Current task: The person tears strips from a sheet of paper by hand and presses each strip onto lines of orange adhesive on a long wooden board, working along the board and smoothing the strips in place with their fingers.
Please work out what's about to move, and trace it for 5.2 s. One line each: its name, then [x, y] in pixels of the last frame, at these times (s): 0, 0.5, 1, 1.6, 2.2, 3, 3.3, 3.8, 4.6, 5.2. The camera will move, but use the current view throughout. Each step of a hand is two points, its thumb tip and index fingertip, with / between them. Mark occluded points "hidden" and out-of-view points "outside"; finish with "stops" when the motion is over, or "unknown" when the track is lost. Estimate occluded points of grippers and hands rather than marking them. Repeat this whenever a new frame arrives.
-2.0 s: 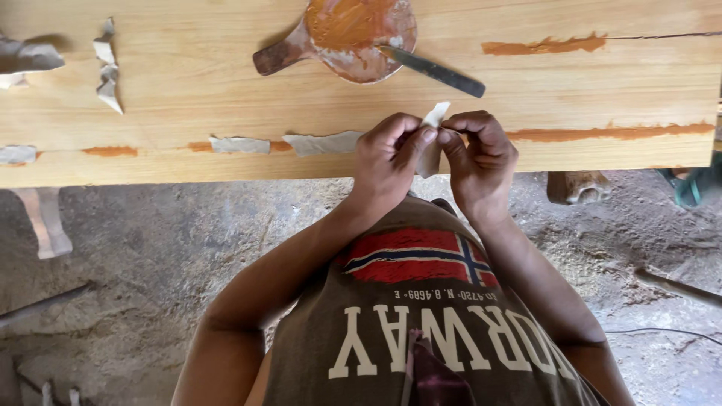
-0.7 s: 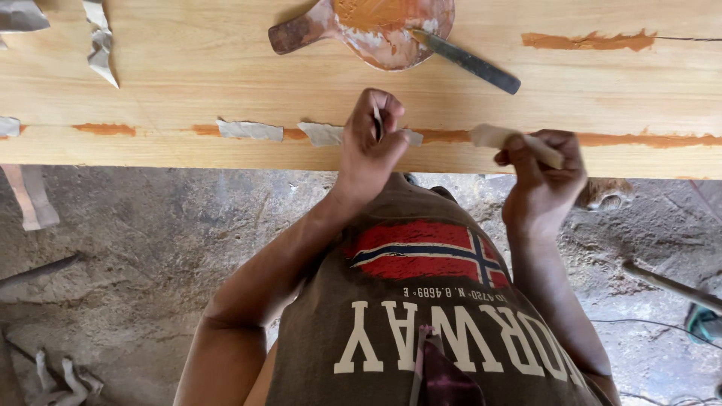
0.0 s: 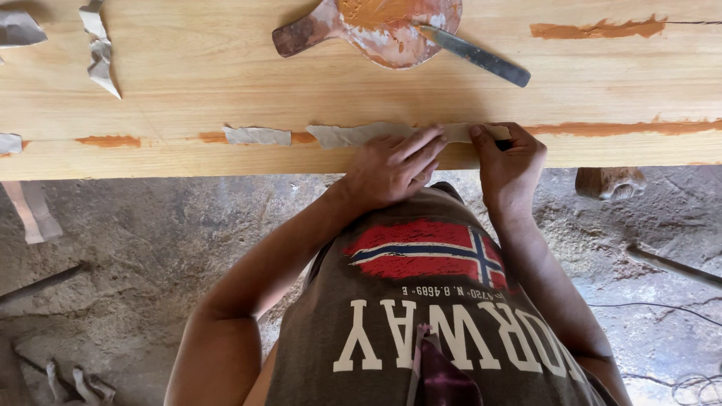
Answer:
left hand: [435, 167]/[441, 143] [438, 169]/[440, 144] [435, 176]/[440, 146] [429, 176]/[437, 146] [435, 164]/[457, 126] [496, 174]/[568, 111] [498, 149]/[545, 98] [490, 162]/[526, 131] [490, 176]/[502, 139] [482, 175]/[500, 140]
right hand: [475, 127]/[477, 125] [482, 128]/[492, 134] [475, 147]/[491, 125] [433, 182]/[453, 135] [498, 172]/[520, 159] [515, 181]/[521, 173] [568, 146]/[555, 153] [551, 132]/[552, 136] [548, 134]/[557, 138] [518, 172]/[541, 134]

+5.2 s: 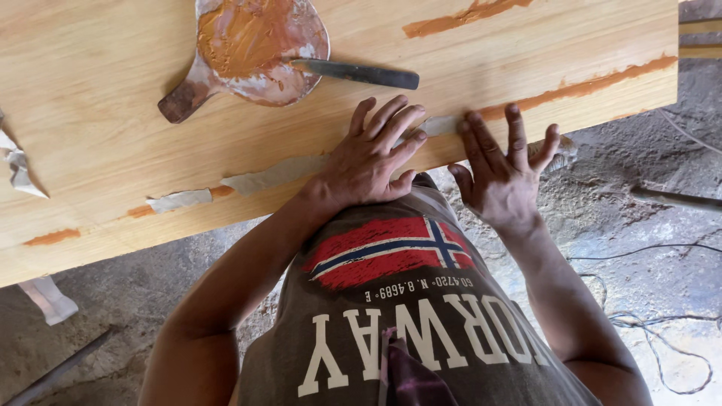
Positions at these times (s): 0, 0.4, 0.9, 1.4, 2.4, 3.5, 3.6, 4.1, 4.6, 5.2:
crumpled paper sheet: hidden hidden hidden hidden outside [79, 160] [80, 158] [43, 165] outside outside
left hand: [410, 176]/[418, 138] [411, 178]/[415, 136] [411, 185]/[407, 132] [144, 185]/[98, 173] outside [83, 180]/[83, 190] [70, 182]/[71, 196] [58, 193]/[12, 160] outside/[3, 158] outside/[11, 121]
right hand: [447, 164]/[461, 119] [446, 166]/[454, 115] [414, 186]/[411, 134] [297, 181]/[282, 155] [27, 216]/[25, 169] [117, 151]/[105, 134] [125, 144]/[129, 142] [78, 144]/[77, 137] [57, 172]/[60, 160] [102, 98]/[100, 93]

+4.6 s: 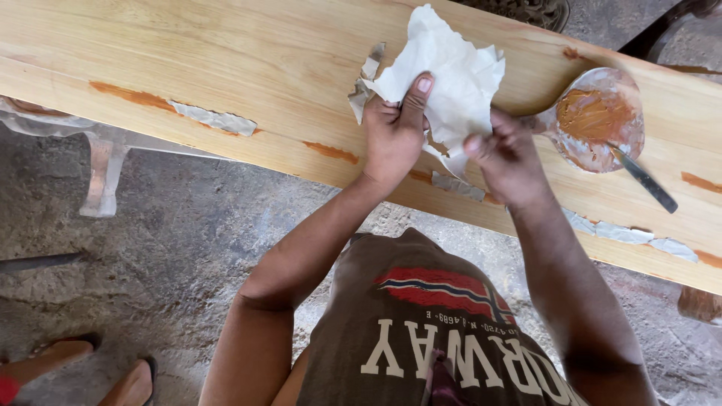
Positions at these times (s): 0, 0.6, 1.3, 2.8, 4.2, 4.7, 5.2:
crumpled paper sheet: [446, 81] [386, 35] [367, 98] stops
torn half sheet of paper: hidden [527, 84] [512, 125] [393, 52] [393, 69] stops
wide torn paper strip: hidden hidden hidden [490, 178] [701, 294] [709, 274] outside
left hand: [428, 80]/[438, 96] [382, 48]/[386, 68] [498, 112]/[494, 109] [417, 61]/[422, 84] [649, 270]/[648, 269] [675, 259]/[675, 257] outside
right hand: [464, 129]/[464, 121] [517, 104]/[510, 99] [510, 114]/[523, 105] [478, 153]/[491, 151] outside outside outside

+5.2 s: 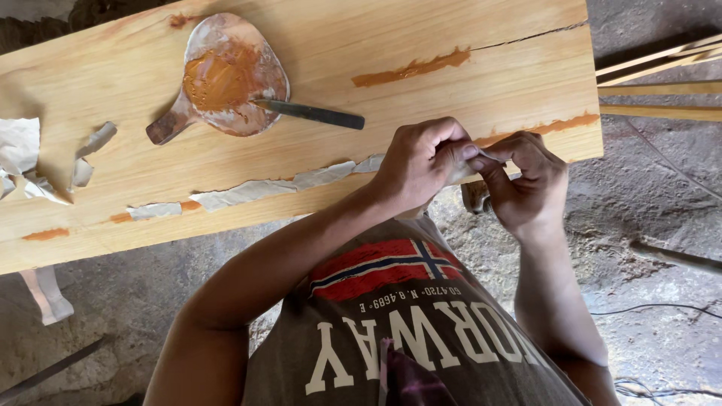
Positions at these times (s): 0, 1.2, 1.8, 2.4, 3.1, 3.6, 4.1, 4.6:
wide torn paper strip: [472, 161] [445, 139] [438, 128] [396, 69] [405, 67] [396, 70] [394, 71] [371, 78]
left hand: [475, 149]/[467, 153] [427, 106]/[422, 89] [406, 129]/[403, 128] [362, 70]/[362, 59] [366, 79]/[366, 69] [366, 75]/[366, 59] [397, 116]/[390, 74] [460, 152]/[444, 122]
right hand: [476, 151]/[485, 154] [453, 193]/[467, 154] [485, 116]/[490, 129] [439, 55]/[458, 60] [423, 99]/[414, 71] [452, 104]/[430, 71] [453, 86]/[431, 70] [480, 132]/[472, 90]

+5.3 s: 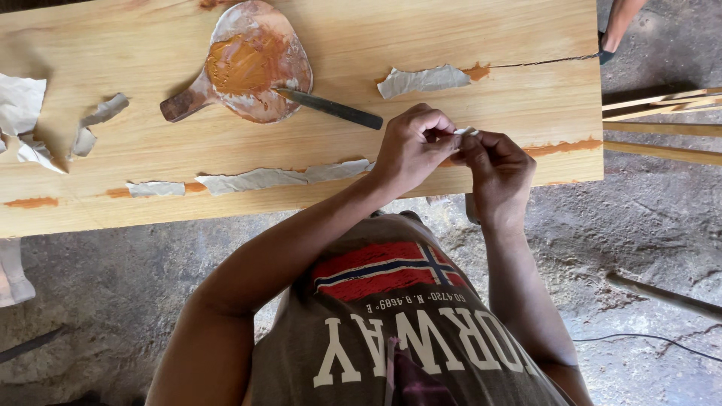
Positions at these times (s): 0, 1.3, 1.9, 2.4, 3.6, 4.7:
small paper piece: [466, 133] [485, 75] stops
narrow torn paper strip: hidden hidden hidden hidden [274, 132] [524, 197]
left hand: [456, 137]/[451, 134] [465, 103]/[477, 75] [469, 122]/[473, 96] [448, 113]/[462, 64] [260, 155]/[265, 160] [489, 197]/[488, 190]
right hand: [468, 141]/[464, 136] [484, 61]/[492, 58] [484, 102]/[489, 69] [471, 102]/[493, 56] [265, 163]/[288, 119] [570, 204]/[589, 189]

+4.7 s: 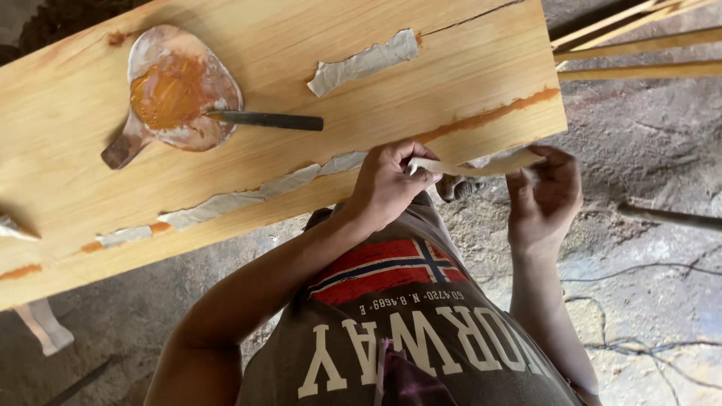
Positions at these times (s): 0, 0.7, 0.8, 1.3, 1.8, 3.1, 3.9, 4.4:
narrow torn paper strip: [474, 167] [451, 166] [452, 165] [454, 173] [463, 137] [506, 85] [461, 118] [451, 125]
curled paper scrap: hidden hidden hidden hidden hidden [417, 61] [356, 111] [356, 111]
left hand: [441, 173]/[440, 165] [442, 176]/[432, 176] [444, 171]/[438, 173] [442, 144]/[445, 151] [440, 83]/[439, 92] [401, 21]/[399, 9] [446, 149]/[408, 122] [445, 171]/[428, 165]
right hand: [516, 167]/[535, 146] [448, 169]/[454, 162] [455, 167]/[458, 164] [468, 170]/[473, 173] [486, 145]/[540, 83] [515, 85]/[523, 80] [466, 111]/[475, 102] [460, 117]/[472, 101]

